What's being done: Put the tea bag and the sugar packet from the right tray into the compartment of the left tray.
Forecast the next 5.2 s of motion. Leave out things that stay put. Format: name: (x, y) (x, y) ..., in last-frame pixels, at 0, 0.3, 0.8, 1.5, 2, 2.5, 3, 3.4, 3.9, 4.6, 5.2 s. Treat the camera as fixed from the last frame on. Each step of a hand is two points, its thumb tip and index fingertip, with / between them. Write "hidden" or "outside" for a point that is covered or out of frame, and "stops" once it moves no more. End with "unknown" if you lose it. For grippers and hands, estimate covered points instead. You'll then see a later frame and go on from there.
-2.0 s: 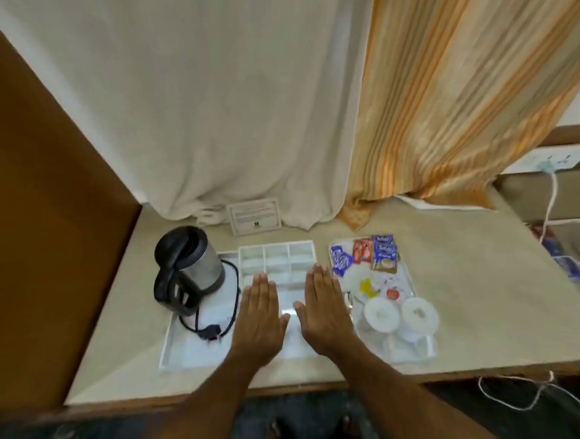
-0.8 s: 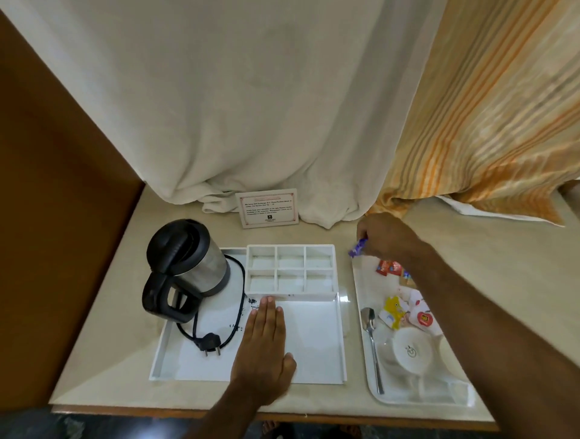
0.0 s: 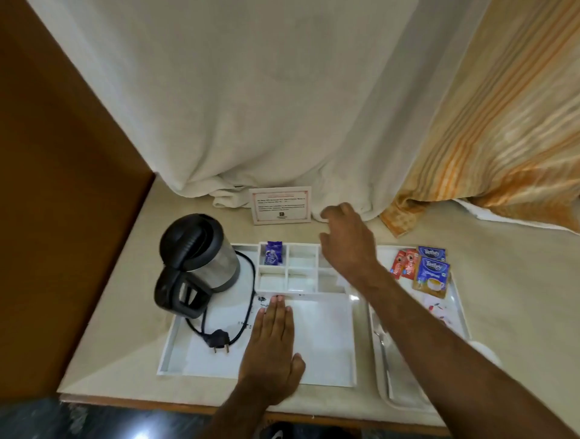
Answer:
red coffee sachets: (405, 263) (401, 264) (370, 240) (307, 254) stops
blue Tetley tea bags: (432, 272) (432, 272) (432, 272) (432, 272) (424, 264) (332, 243) (330, 245) (330, 246) (333, 256) stops
yellow sachets: (406, 317) (406, 317) (406, 317) (406, 317) (406, 317) (406, 317) (406, 317) (406, 317) (406, 317) (320, 268) (270, 277)
right hand: (325, 236)/(323, 217) (400, 262)/(413, 260) (359, 235)/(366, 236) (373, 241)/(374, 218) (437, 278)/(432, 252) (340, 254)/(338, 242) (328, 248)/(337, 242) (326, 252)/(333, 240) (398, 292)/(404, 267) (318, 268)/(323, 266) (350, 255)/(349, 235)

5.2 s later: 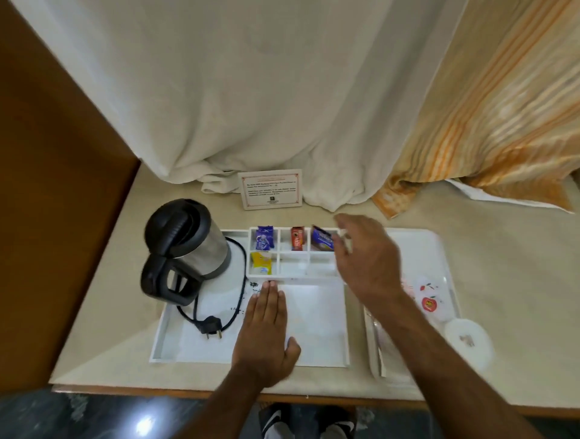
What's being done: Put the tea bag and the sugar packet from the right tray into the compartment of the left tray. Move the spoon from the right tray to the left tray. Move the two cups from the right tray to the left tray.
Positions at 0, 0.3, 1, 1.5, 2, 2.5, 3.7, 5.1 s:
white and red sugar packets: (429, 298) (430, 297) (303, 244) (292, 264) stops
metal spoon: (378, 342) (378, 342) (378, 342) (378, 342) (366, 320) (332, 319) (334, 323) (334, 323)
white cup with dark logo: (418, 337) (418, 337) (418, 337) (418, 337) (418, 337) (418, 337) (409, 334) (267, 315)
white cup with red logo: (467, 344) (467, 344) (467, 344) (467, 344) (467, 344) (467, 344) (458, 340) (311, 314)
left hand: (293, 339)/(279, 292) (290, 340)/(279, 293) (291, 341)/(279, 294) (292, 338)/(279, 290) (292, 337)/(279, 291) (293, 336)/(279, 290) (435, 351)/(408, 299) (165, 307)/(165, 309)
right hand: (339, 237)/(338, 217) (430, 303)/(429, 266) (303, 245)/(302, 241) (351, 248)/(353, 237) (368, 283)/(365, 287) (331, 281)/(332, 276) (429, 351)/(465, 310) (331, 285)/(338, 299)

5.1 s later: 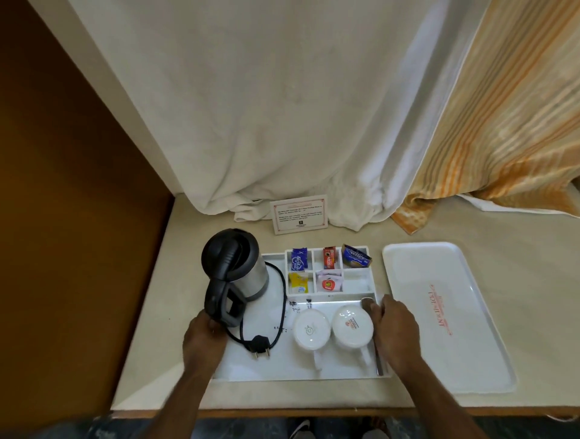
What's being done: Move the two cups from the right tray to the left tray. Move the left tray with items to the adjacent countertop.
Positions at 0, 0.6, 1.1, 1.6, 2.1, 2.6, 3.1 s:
purple sachets: (299, 259) (230, 287) outside outside outside outside outside
red coffee sachets: (330, 257) (265, 268) outside outside outside outside outside
blue Tetley tea bags: (356, 256) (293, 254) outside outside outside outside outside
yellow sachets: (298, 281) (240, 314) outside outside outside outside outside
white and red sugar packets: (329, 281) (276, 297) outside outside outside outside outside
metal spoon: (374, 337) (348, 334) outside outside outside outside outside
white cup with dark logo: (311, 331) (282, 364) outside outside outside outside outside
white cup with red logo: (352, 328) (323, 334) outside outside outside outside outside
white tray with compartments: (292, 317) (256, 360) outside outside outside outside outside
steel and black electric kettle: (235, 271) (148, 346) outside hidden hidden outside outside
left hand: (214, 330)/(216, 330) (151, 437)/outside outside unknown
right hand: (368, 299)/(376, 312) (325, 294)/(339, 303) (168, 433)/(191, 436) outside outside outside outside

